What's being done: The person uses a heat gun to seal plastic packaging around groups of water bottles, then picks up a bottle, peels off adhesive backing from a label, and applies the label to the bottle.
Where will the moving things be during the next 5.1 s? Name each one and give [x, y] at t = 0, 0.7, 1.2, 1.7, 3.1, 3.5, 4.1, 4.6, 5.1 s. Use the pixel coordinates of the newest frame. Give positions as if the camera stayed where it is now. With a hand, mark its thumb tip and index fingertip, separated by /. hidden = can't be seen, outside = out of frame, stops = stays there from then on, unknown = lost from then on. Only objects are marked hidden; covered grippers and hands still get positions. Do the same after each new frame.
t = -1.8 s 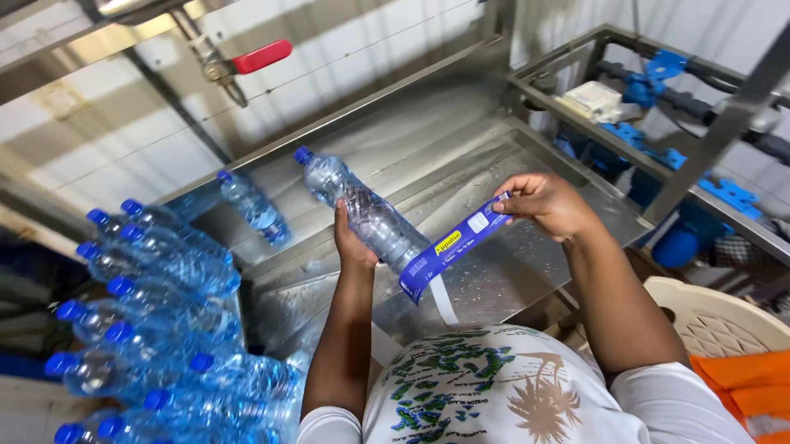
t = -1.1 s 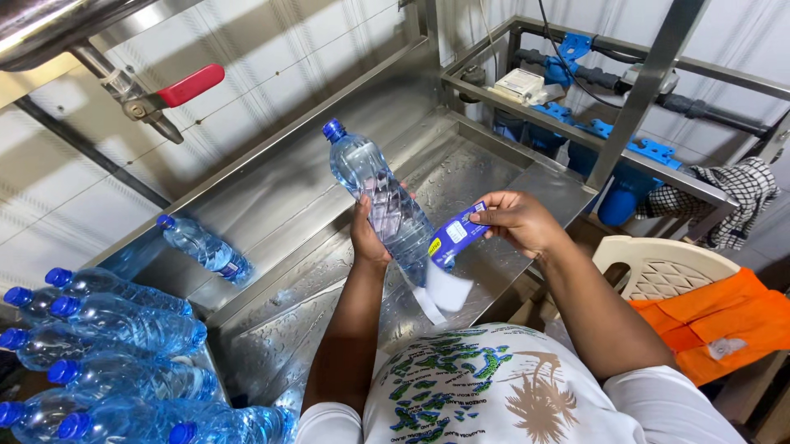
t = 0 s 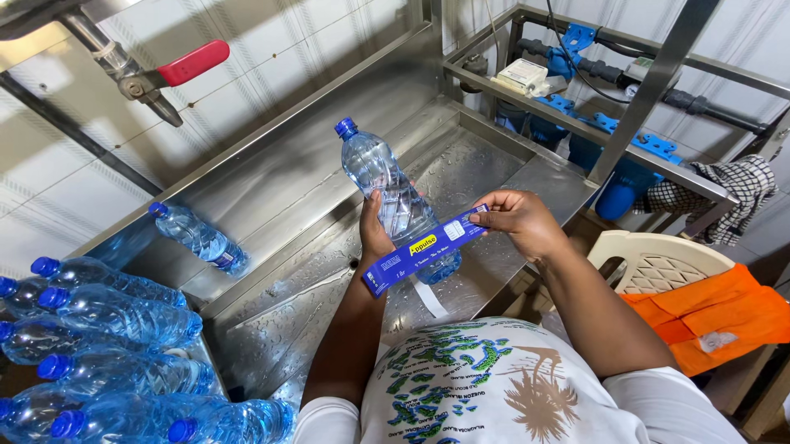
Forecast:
clear water bottle with blue cap: [395, 200] [393, 206] [386, 216] [401, 215] [407, 197] [322, 212] [235, 213] [228, 215] [213, 232]
purple bottle label: [423, 249] [417, 260] [406, 271] [414, 283] hidden hidden hidden hidden [235, 251]
left hand: [380, 195]/[397, 178] [372, 202]/[394, 181] [357, 210]/[389, 187] [379, 215]/[402, 191] [446, 186]/[382, 201] [344, 205]/[297, 210] [256, 199]/[204, 213] [254, 220]/[208, 254] [274, 252]/[239, 270]
right hand: [472, 219]/[472, 212] [458, 226]/[457, 220] [436, 244]/[426, 230] [436, 201]/[407, 212] [443, 217]/[435, 184] [408, 261]/[400, 247] [396, 270]/[392, 274] [403, 267]/[399, 273] [405, 263]/[409, 266]

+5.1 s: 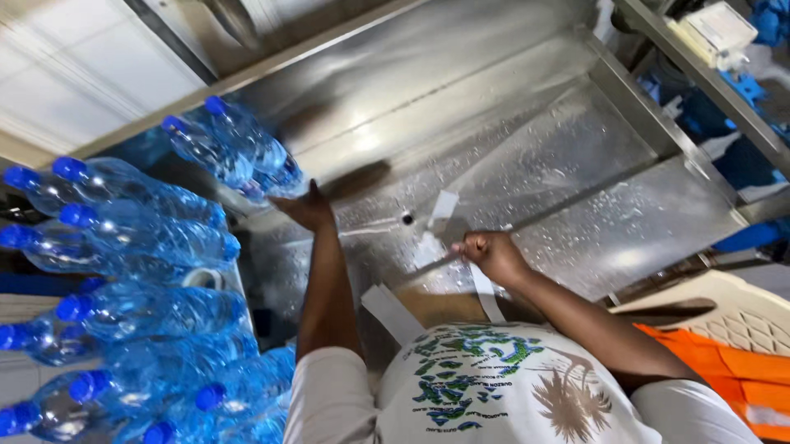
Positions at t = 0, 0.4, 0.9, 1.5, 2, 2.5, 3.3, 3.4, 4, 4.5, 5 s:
purple bottle label: [394, 314] [409, 333] [399, 336] outside outside outside outside outside outside outside outside
left hand: [316, 181]/[276, 191] [383, 289]/[359, 272] [362, 271]/[362, 270] [365, 358]/[363, 341] [356, 440]/[353, 435] [351, 443]/[346, 435] [358, 432]/[366, 410] [350, 424]/[358, 411] outside outside outside
right hand: [457, 250]/[460, 255] [471, 304]/[458, 289] [467, 320]/[460, 307] [372, 373]/[377, 359] outside/[350, 437] outside/[342, 443] outside outside [347, 443]/[338, 432] [354, 415]/[352, 401] [438, 272]/[436, 273]

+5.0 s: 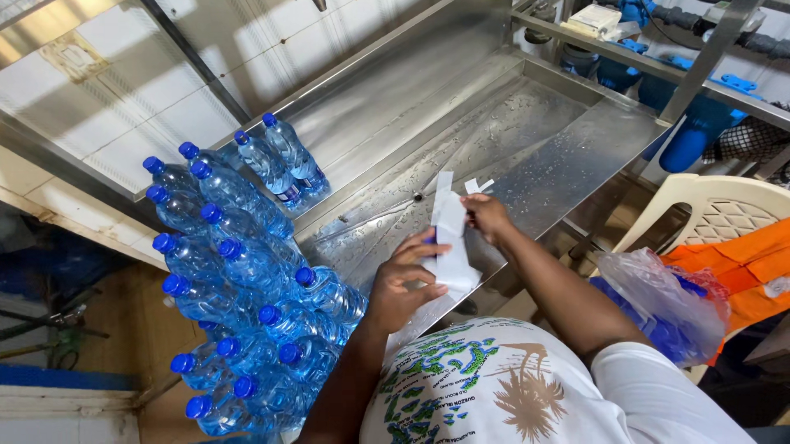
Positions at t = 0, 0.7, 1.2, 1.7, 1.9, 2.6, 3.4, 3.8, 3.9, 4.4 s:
clear water bottle with blue cap: [333, 295] [333, 295] [329, 286] [360, 292] [367, 279] [387, 225] [424, 215] stops
purple bottle label: [436, 241] [391, 266] [398, 278] [437, 254] [442, 248] [475, 239] [454, 250] stops
white label backing strip: [451, 220] [467, 231] stops
left hand: [446, 283]/[433, 290] [384, 260]/[385, 257] [357, 273]/[310, 265] [376, 280]/[348, 288] [384, 284]/[340, 277] [355, 213]/[370, 204] [397, 200]/[411, 192] [391, 202]/[411, 191] stops
right hand: [463, 200]/[462, 204] [412, 246]/[406, 222] [416, 257]/[414, 253] [460, 229]/[461, 220] [476, 214]/[477, 205] [506, 203]/[499, 196] [489, 218]/[487, 209] stops

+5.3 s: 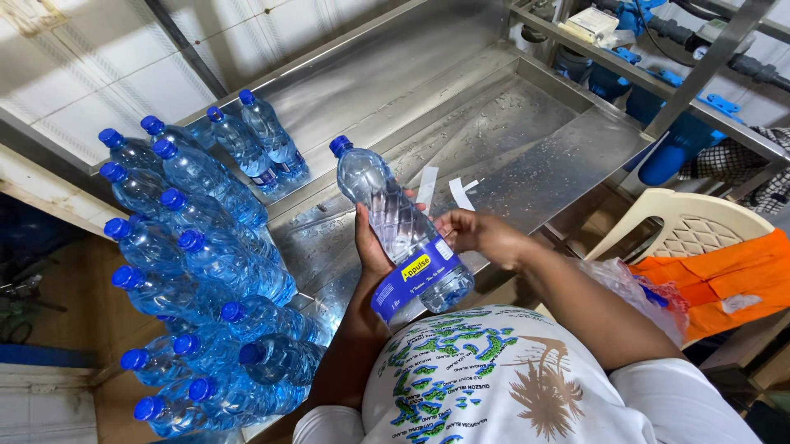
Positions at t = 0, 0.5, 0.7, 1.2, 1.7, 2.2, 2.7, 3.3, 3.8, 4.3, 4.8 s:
clear water bottle with blue cap: [401, 224] [405, 230] [397, 223] [398, 229] [376, 220] [369, 195] [315, 125] [302, 118] stops
purple bottle label: [415, 274] [418, 287] [412, 275] [461, 247] [429, 236] [360, 181] [324, 152] [314, 143] stops
purple bottle label: [416, 269] [416, 269] [416, 269] [416, 269] [416, 269] [416, 269] [416, 269] [416, 269] [416, 269] [414, 270] [408, 284]
left hand: [359, 203]/[395, 188] [365, 209]/[408, 186] [357, 206]/[390, 184] [368, 217]/[381, 178] [373, 198]/[344, 202] [385, 206]/[347, 200] [360, 241]/[334, 228] [360, 237]/[337, 231] [377, 238]/[350, 226] [406, 263]/[393, 250] [377, 263]/[377, 270]
right hand: [446, 241]/[442, 229] [432, 204]/[406, 222] [459, 213]/[435, 215] [455, 231]/[435, 221] [413, 263]/[421, 206] [382, 223]/[387, 204] [311, 165]/[322, 150] [308, 162]/[317, 131] [398, 227]/[403, 222] [439, 317]/[432, 293] [428, 314]/[423, 309]

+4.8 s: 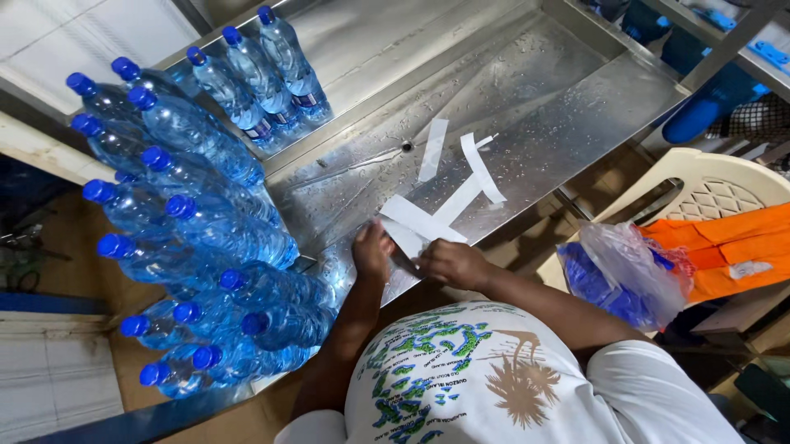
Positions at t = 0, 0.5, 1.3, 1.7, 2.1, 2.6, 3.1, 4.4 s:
purple bottle label: [405, 239] [403, 180] [395, 211] [381, 203] [394, 189] [374, 175] [427, 133] [403, 207]
left hand: [374, 218]/[374, 224] [396, 183]/[385, 173] [393, 177]/[379, 167] [401, 175]/[393, 171] [396, 178]/[392, 174] [358, 184]/[351, 179] [386, 188]/[367, 173] [409, 178]/[405, 177]
right hand: [424, 271]/[419, 265] [411, 182]/[405, 165] [403, 174]/[383, 145] [410, 173]/[393, 167] [419, 176]/[411, 159] [417, 189]/[410, 146] [454, 121]/[451, 115] [422, 185]/[415, 174]

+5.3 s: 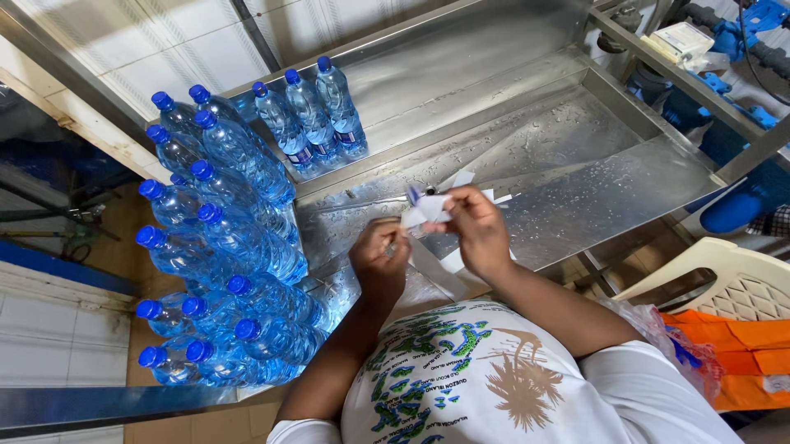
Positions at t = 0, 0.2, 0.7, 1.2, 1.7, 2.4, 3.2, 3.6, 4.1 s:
clear water bottle with blue cap: [281, 339] [281, 339] [281, 339] [281, 339] [281, 339] [281, 339] [281, 339] [293, 328] [334, 323]
purple bottle label: [425, 208] [427, 203] [422, 230] [429, 227] [458, 236] [437, 229] [381, 240] [388, 221] [425, 226]
white label backing strip: hidden hidden hidden [443, 224] [514, 225] [532, 221] stops
left hand: [405, 233]/[411, 231] [421, 240]/[420, 224] [420, 233]/[418, 228] [427, 237]/[427, 233] [429, 263]/[433, 259] [421, 289]/[423, 275] [299, 325]/[276, 315] [316, 324]/[263, 315] [350, 325]/[312, 315]
right hand: [445, 204]/[440, 202] [448, 200]/[442, 197] [421, 236]/[420, 223] [451, 204]/[451, 220] [538, 197]/[538, 205] [455, 207]/[452, 202] [428, 211]/[430, 205] [445, 213]/[450, 209] [484, 227]/[487, 222]

